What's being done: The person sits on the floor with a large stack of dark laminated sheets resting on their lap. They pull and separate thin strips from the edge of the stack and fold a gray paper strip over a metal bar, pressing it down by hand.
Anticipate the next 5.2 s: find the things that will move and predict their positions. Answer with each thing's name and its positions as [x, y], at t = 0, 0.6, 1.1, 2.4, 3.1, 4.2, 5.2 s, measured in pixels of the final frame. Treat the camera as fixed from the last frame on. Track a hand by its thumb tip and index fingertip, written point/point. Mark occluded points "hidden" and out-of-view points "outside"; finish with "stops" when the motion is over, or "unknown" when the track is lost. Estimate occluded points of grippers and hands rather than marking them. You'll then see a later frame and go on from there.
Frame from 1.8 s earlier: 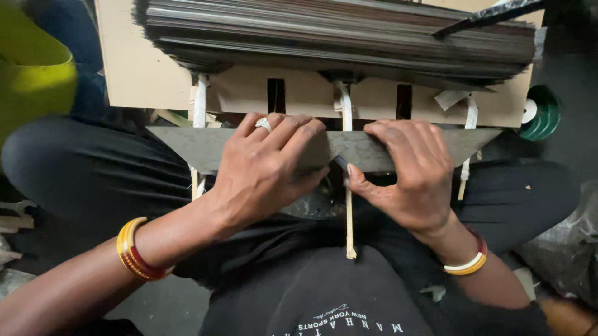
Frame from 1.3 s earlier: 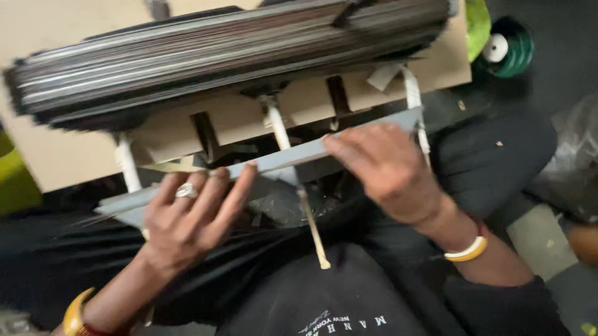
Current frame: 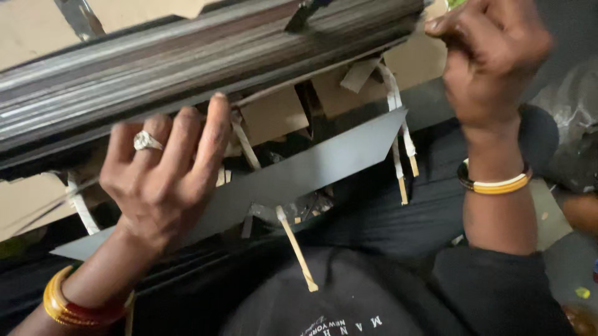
thin gray metal strip: [238, 105] [255, 100] [219, 100] [216, 98] hidden hidden hidden
thin gray metal strip: [257, 187] [257, 187] [257, 187] [257, 187] [252, 180] [258, 181] [177, 128]
small pile of notched gray metal strips: [257, 189] [257, 189] [257, 189] [257, 189] [249, 189] [236, 201] [236, 201]
left hand: [214, 117]/[223, 94] [234, 112]/[244, 94] [181, 112]/[177, 106] [81, 155]/[79, 150] [244, 224]/[217, 168] [214, 212]/[206, 192] outside
right hand: [452, 22]/[438, 24] [467, 23]/[453, 22] [437, 32]/[427, 35] [392, 57]/[383, 60] [297, 202]/[279, 149] [320, 174]/[309, 154] [284, 120]/[270, 112]

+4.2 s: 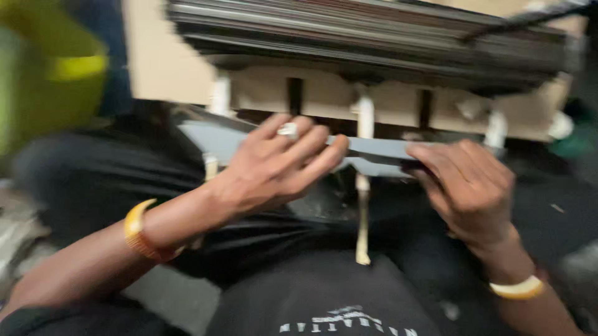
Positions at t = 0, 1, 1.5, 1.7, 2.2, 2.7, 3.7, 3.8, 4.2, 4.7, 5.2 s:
thin gray metal strip: [360, 152] [344, 78] [350, 80] [350, 69] [357, 74] [354, 73] [355, 77] [356, 77] hidden hidden hidden
left hand: [323, 157]/[339, 134] [157, 23]/[155, 18] [156, 24]/[134, 30] [152, 26]/[142, 30] [165, 58]/[169, 58] [198, 61]/[205, 52] [235, 51]/[235, 61] [234, 51]/[234, 61] [300, 153]/[300, 93] [328, 176]/[333, 130] [325, 176]/[324, 131]
right hand: [414, 170]/[418, 148] [414, 112]/[410, 99] [423, 126]/[405, 90] [426, 97]/[408, 72] [438, 91]/[432, 86] [430, 85]/[425, 80] [444, 94]/[438, 99] [440, 86]/[438, 98] [378, 161]/[399, 115] [361, 178]/[379, 134] [365, 186]/[378, 137]

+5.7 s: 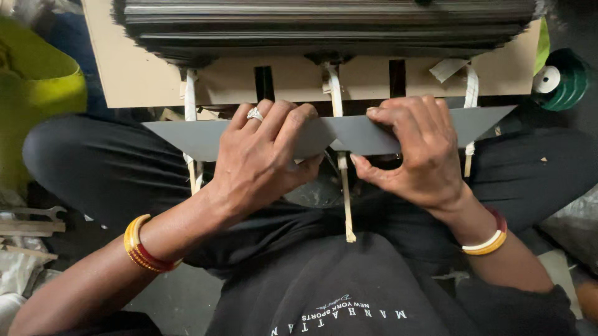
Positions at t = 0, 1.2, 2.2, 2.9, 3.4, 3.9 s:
knife with tape-wrapped handle: outside outside outside outside [495, 48] [443, 81]
thin gray metal strip: [335, 133] [364, 63] [331, 59] [329, 46] hidden hidden
left hand: [313, 151]/[311, 108] [318, 69]/[345, 41] [300, 50]/[305, 46] [295, 43]/[303, 32] [296, 35]/[322, 3] [302, 31]/[308, 34]
right hand: [354, 154]/[377, 115] [542, 45]/[535, 43] [526, 70]/[510, 59] [540, 43]/[522, 22] [491, 44]/[497, 30] [411, 83]/[424, 79]

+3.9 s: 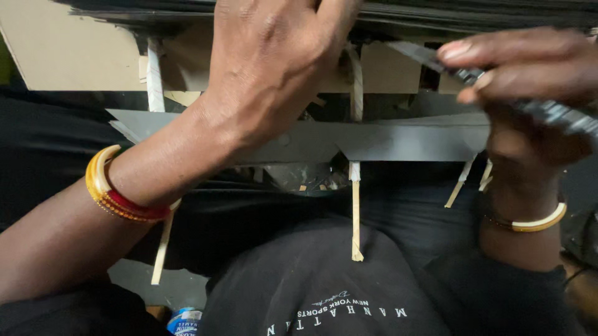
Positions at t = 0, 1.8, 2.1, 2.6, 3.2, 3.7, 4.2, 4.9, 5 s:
knife with tape-wrapped handle: [505, 93] hidden hidden hidden hidden outside stops
left hand: outside/[330, 2] [248, 21]/outside [188, 18]/outside [189, 18]/outside [263, 65]/[263, 23] [276, 162]/[274, 110] [321, 170]/[308, 108] [324, 166]/[308, 117] [326, 165]/[310, 116]
right hand: [458, 86]/[477, 86] [555, 32]/[556, 24] [532, 52]/[526, 50] [526, 54]/[517, 56] [498, 63]/[504, 39] [414, 155]/[418, 106] [345, 161]/[367, 106] [350, 148]/[370, 116] [350, 146]/[371, 114]

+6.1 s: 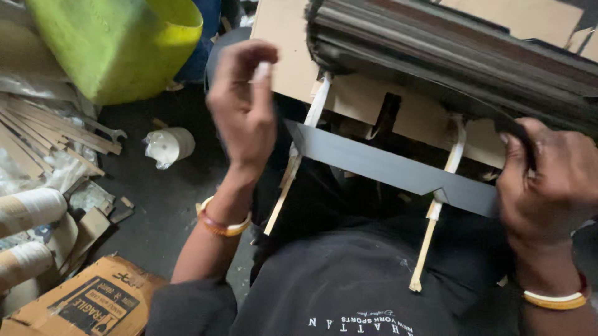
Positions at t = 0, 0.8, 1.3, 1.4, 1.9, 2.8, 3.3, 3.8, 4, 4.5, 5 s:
thin gray metal strip: [453, 91] [455, 108] [454, 112] [455, 108] [458, 120] [460, 118] [459, 114] [460, 117] [459, 115] [461, 114] [454, 109]
left hand: [274, 67]/[278, 51] [295, 87]/[307, 54] [316, 60]/[310, 55] [315, 57]/[308, 56] [310, 53]/[301, 59] [302, 60]/[294, 63] [305, 58]/[296, 64] [305, 58]/[297, 62] [304, 59]/[295, 62] [305, 61]/[296, 59] [306, 60]/[302, 50]
right hand: [509, 151]/[515, 147] [504, 161]/[511, 156] [498, 159]/[507, 154] [500, 159]/[507, 153] [493, 157]/[499, 152] [487, 140]/[495, 144] [489, 145]/[495, 146] [484, 144]/[493, 146] [486, 141]/[490, 142] [488, 151]/[489, 144] [490, 155]/[496, 149]

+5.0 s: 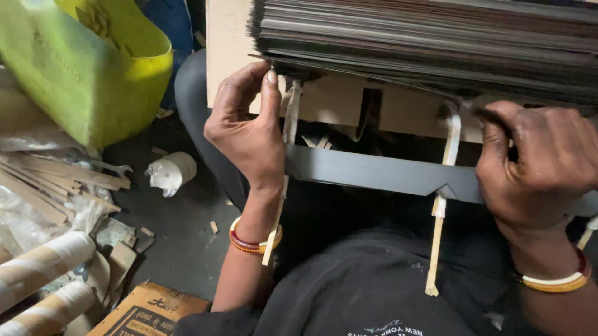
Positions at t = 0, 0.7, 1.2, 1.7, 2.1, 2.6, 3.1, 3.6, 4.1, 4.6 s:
thin gray metal strip: [444, 93] [443, 96] [449, 93] [463, 96] [456, 100] [460, 100] [487, 195] [505, 137] [520, 118] [509, 127]
left hand: [270, 73]/[264, 63] [272, 77]/[266, 69] [264, 75]/[259, 68] [315, 68]/[318, 66] [308, 78]/[317, 80] [299, 82]/[310, 79] [437, 173]/[458, 162] [474, 129]/[485, 120] [494, 113]/[507, 107] [483, 119]/[496, 114]
right hand: [498, 133]/[503, 126] [483, 127]/[485, 117] [512, 111]/[490, 92] [532, 109]/[522, 97] [519, 104]/[523, 116] [533, 113]/[527, 109] [538, 210]/[556, 207] outside outside outside

